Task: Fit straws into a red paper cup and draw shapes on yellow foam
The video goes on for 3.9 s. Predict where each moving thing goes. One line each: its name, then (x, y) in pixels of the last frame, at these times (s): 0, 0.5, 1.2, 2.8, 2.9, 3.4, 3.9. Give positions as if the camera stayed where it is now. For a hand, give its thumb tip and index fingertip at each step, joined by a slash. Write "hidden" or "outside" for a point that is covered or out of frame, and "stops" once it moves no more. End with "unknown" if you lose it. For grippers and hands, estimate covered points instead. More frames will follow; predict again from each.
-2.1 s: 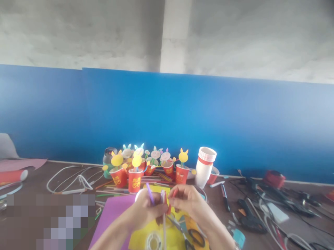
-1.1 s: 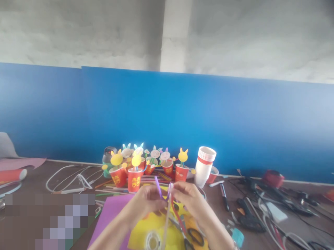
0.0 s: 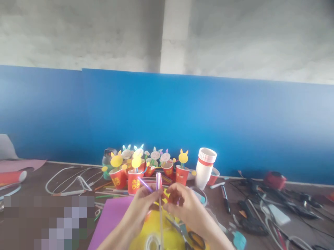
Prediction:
bundle of purple, red and white straws: (160, 190) (167, 201) (164, 195) (175, 183) (176, 183) (176, 183) (169, 209)
red paper cup: (139, 198) (139, 198) hidden (139, 209) (139, 209) (143, 216) (160, 223)
left hand: (165, 188)/(163, 196) (175, 207)/(169, 211) (166, 196)/(163, 201) (139, 214)/(148, 186) (141, 214)/(148, 184) (139, 213)/(154, 195) (152, 217)/(164, 199)

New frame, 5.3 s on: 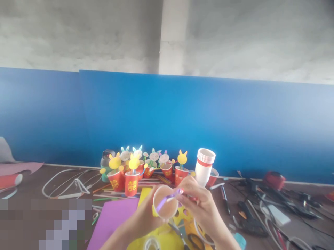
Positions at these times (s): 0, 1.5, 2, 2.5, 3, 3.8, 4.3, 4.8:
bundle of purple, red and white straws: (171, 197) (169, 196) (167, 196) (163, 204) (171, 213) hidden hidden hidden
red paper cup: (165, 204) (165, 204) (164, 200) (164, 207) (167, 208) (166, 213) (166, 216) (166, 226)
left hand: (169, 219)/(172, 195) (165, 221)/(171, 194) (166, 218)/(167, 191) (169, 227)/(171, 199) (168, 227)/(169, 198) (168, 234)/(173, 204) (168, 236)/(175, 208) (162, 249)/(176, 212)
right hand: (176, 194)/(171, 196) (172, 194)/(172, 203) (171, 196)/(169, 199) (165, 203)/(161, 205) (180, 215)/(171, 216) (183, 222)/(174, 227) (185, 221)/(173, 223) (181, 222)/(172, 225)

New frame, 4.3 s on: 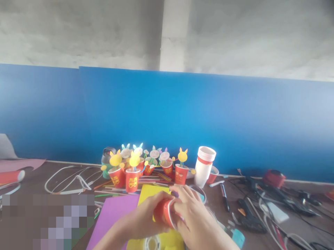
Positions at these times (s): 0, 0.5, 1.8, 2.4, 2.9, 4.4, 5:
bundle of purple, red and white straws: hidden hidden (158, 193) (160, 198) (169, 198) (177, 193) (175, 197)
red paper cup: (166, 212) (166, 221) (165, 209) (166, 214) (164, 201) (163, 210) (168, 210)
left hand: (168, 232)/(175, 205) (162, 244)/(176, 209) (175, 230)/(181, 196) (170, 237)/(177, 191) (152, 184)/(161, 179) (161, 213)/(171, 193) (172, 232)/(173, 197)
right hand: (185, 217)/(173, 219) (181, 218)/(172, 221) (167, 208)/(161, 210) (171, 204)/(170, 212) (162, 216)/(171, 171) (179, 191)/(174, 196) (171, 198)/(169, 201)

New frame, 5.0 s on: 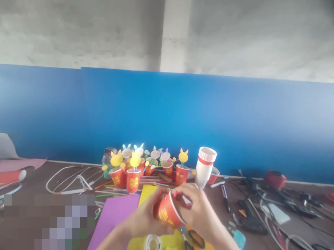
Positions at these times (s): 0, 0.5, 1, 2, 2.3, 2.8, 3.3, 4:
bundle of purple, red and white straws: (176, 197) hidden hidden hidden hidden (180, 214) (178, 205) (176, 194)
left hand: (174, 233)/(175, 197) (172, 235)/(176, 200) (171, 233)/(174, 198) (164, 230)/(177, 204) (167, 229)/(177, 205) (165, 231)/(178, 205) (170, 231)/(180, 207) (176, 231)/(176, 194)
right hand: (172, 198)/(171, 201) (179, 206)/(177, 216) (175, 204)/(174, 215) (177, 205)/(178, 216) (179, 206)/(177, 214) (176, 197)/(174, 206) (167, 198)/(167, 207) (177, 195)/(177, 201)

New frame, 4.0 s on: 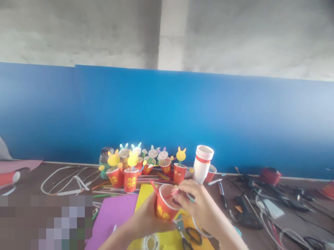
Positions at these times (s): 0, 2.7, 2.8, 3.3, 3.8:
bundle of purple, red and white straws: (173, 193) (154, 179) (158, 185) (165, 197) (175, 200)
red paper cup: (167, 203) (156, 191) (159, 193) (164, 198) (174, 205)
left hand: (173, 229)/(173, 192) (160, 195)/(159, 178) (165, 206)/(164, 183) (171, 215)/(169, 187) (163, 196)/(167, 192)

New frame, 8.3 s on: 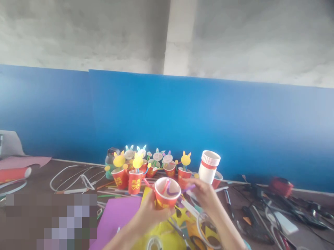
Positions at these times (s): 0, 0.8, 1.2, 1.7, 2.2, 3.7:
bundle of purple, red and white straws: (168, 189) (176, 197) (177, 199) (178, 203) (173, 196) (169, 187)
red paper cup: (166, 195) (173, 206) (174, 209) (176, 213) (173, 209) (170, 205)
left hand: (176, 209)/(174, 191) (177, 226)/(182, 199) (183, 230)/(188, 208) (186, 231)/(189, 205) (183, 224)/(180, 201) (172, 202)/(172, 188)

